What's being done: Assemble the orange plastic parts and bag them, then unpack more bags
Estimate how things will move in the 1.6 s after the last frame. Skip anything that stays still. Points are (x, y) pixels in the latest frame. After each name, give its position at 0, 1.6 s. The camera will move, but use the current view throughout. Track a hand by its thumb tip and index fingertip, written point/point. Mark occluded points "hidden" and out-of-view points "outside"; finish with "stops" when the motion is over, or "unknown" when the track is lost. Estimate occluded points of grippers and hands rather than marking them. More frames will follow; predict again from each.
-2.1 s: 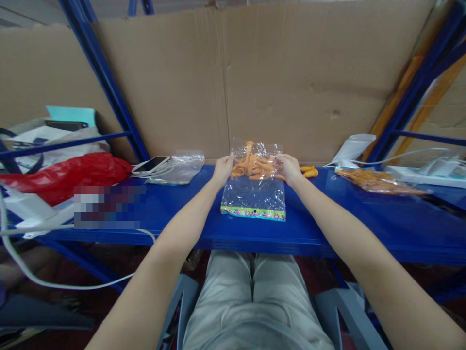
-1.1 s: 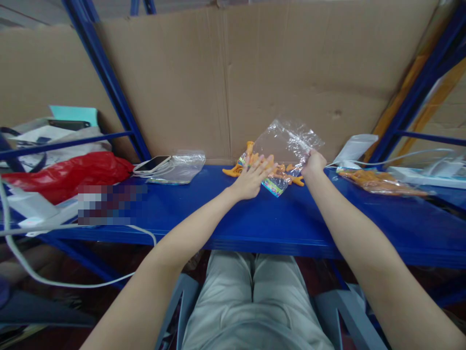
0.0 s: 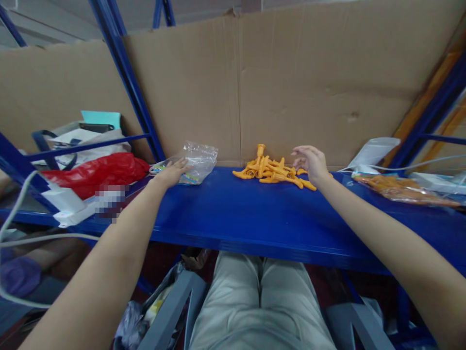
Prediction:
left hand: (178, 171)/(193, 168) (212, 175)/(206, 167)
right hand: (296, 148)/(296, 150) (306, 162)/(306, 164)

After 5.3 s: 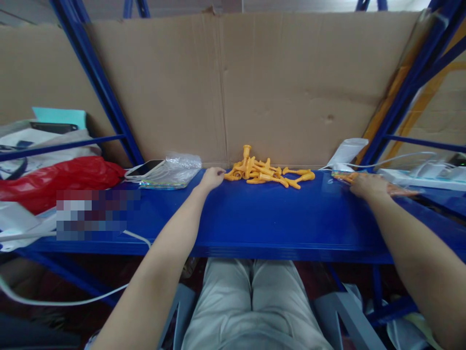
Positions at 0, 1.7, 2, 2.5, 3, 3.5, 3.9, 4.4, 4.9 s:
clear plastic bag with colorful header: (373, 184) hidden (353, 155) (260, 159) (252, 182) (247, 181) (248, 180) (251, 179) (251, 183)
bunch of orange plastic parts: (362, 182) hidden (346, 155) (257, 159) (248, 182) (245, 180) (245, 179) (247, 179) (248, 182)
left hand: (222, 173)/(227, 172) (227, 174)/(233, 173) (229, 173)/(234, 173) (233, 154)/(249, 172) (237, 168)/(235, 168) (229, 167)/(226, 164) (229, 167)/(226, 164) (228, 169)/(226, 165) (230, 171)/(228, 167)

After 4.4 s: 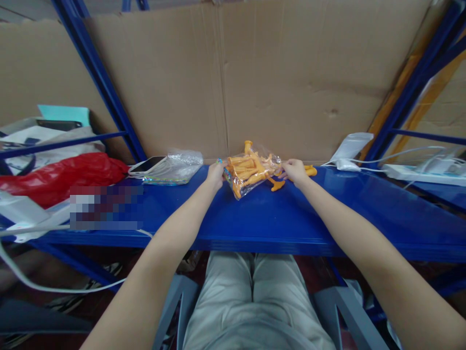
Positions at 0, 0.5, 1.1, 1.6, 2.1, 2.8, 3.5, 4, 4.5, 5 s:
clear plastic bag with colorful header: (251, 174) (251, 178) (255, 177) (255, 163) (248, 155) (260, 159) (253, 155) (257, 153) (272, 150) (279, 151)
bunch of orange plastic parts: (248, 174) (248, 177) (251, 177) (250, 165) (245, 158) (260, 158) (253, 153) (257, 152) (270, 147) (274, 151)
left hand: (229, 165)/(227, 161) (231, 166)/(229, 163) (235, 165)/(234, 161) (231, 158)/(233, 152) unknown
right hand: (279, 167)/(281, 167) (268, 174)/(272, 175) (272, 170)/(275, 170) (293, 144)/(280, 152) (259, 160)/(255, 157) (278, 152)/(275, 156) (267, 162)/(272, 151) (270, 158)/(271, 153) (283, 149)/(284, 141) (293, 138)/(296, 133)

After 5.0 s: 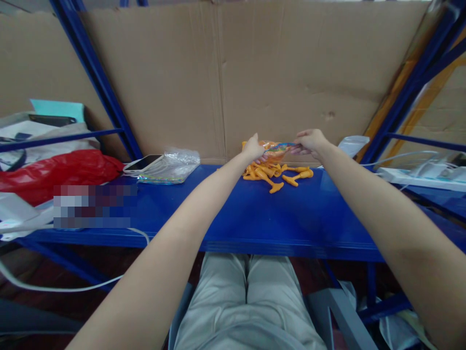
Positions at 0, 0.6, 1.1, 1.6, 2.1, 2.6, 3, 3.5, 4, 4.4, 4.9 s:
clear plastic bag with colorful header: (275, 152) (274, 143) (272, 138) (275, 131) (271, 87) (260, 131) (255, 164) (250, 164) (252, 167) (256, 176) (258, 170)
bunch of orange plastic parts: (269, 152) (271, 153) (270, 151) (266, 158) (259, 165) stops
left hand: (268, 147)/(254, 135) (259, 131)/(253, 122) (263, 123)/(263, 116) (262, 122)/(262, 113) (243, 92)/(245, 82) (229, 123)/(237, 125) (240, 176)/(243, 167) (232, 160)/(229, 157) (233, 159)/(232, 164) (234, 157)/(234, 164) (237, 158)/(233, 151)
right hand: (289, 139)/(293, 134) (291, 118)/(287, 116) (283, 117)/(281, 112) (269, 146)/(273, 143) (262, 169)/(259, 167) (268, 161)/(264, 166) (278, 154)/(271, 164) (266, 162)/(270, 165) (273, 155)/(273, 159) (274, 152)/(273, 160) (282, 144)/(277, 155)

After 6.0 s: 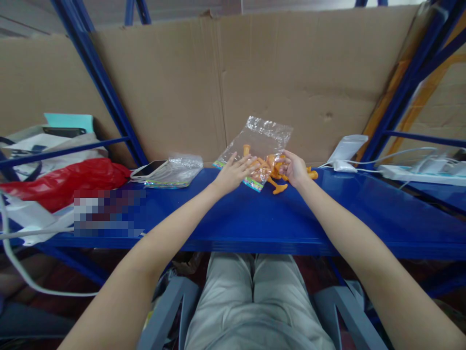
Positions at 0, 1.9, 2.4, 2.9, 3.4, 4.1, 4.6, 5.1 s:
clear plastic bag with colorful header: (256, 153) (177, 165) (177, 167) stops
orange plastic handle piece: hidden (280, 188) (280, 188) (280, 188) (278, 189) (271, 176) (262, 167) (252, 168)
left hand: (241, 173)/(261, 163) (198, 180)/(190, 180) (192, 176)/(191, 173) (190, 180)/(195, 176) (205, 174)/(201, 170) (260, 185)/(267, 174) (262, 175)/(262, 159) (252, 169)/(254, 169)
right hand: (282, 150)/(280, 152) (274, 162)/(271, 163) (274, 162)/(271, 163) (274, 161)/(270, 163) (270, 183)/(274, 184) (267, 172)/(267, 174) (264, 173)/(262, 169) (264, 172)/(261, 170)

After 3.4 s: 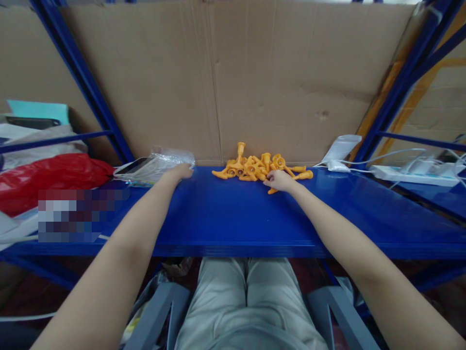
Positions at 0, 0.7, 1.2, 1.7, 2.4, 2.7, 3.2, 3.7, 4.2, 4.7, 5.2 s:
orange plastic handle piece: (273, 190) (266, 176) (256, 166) (246, 167) (232, 155) (239, 152) (241, 161) (239, 160) (237, 161) (240, 166) (242, 169)
orange plastic tapered stem: hidden hidden hidden (258, 169) (258, 155) (262, 161) (263, 158) (258, 160) (256, 161) (260, 162) (260, 167)
left hand: (196, 172)/(192, 168) (254, 185)/(262, 173) (257, 175)/(256, 158) (246, 168)/(248, 168) (240, 151)/(239, 151) (246, 158)/(244, 142) (244, 163)/(247, 152) (239, 163)/(244, 154) (237, 165)/(241, 156) (244, 169)/(244, 160) (248, 172)/(247, 163)
right hand: (265, 183)/(269, 184) (262, 171)/(262, 173) (259, 173)/(256, 168) (258, 172)/(255, 170) (266, 148)/(267, 159) (266, 149)/(267, 159) (268, 146)/(270, 155) (265, 149)/(270, 162) (259, 164)/(259, 159) (270, 167)/(261, 158) (263, 171)/(258, 164)

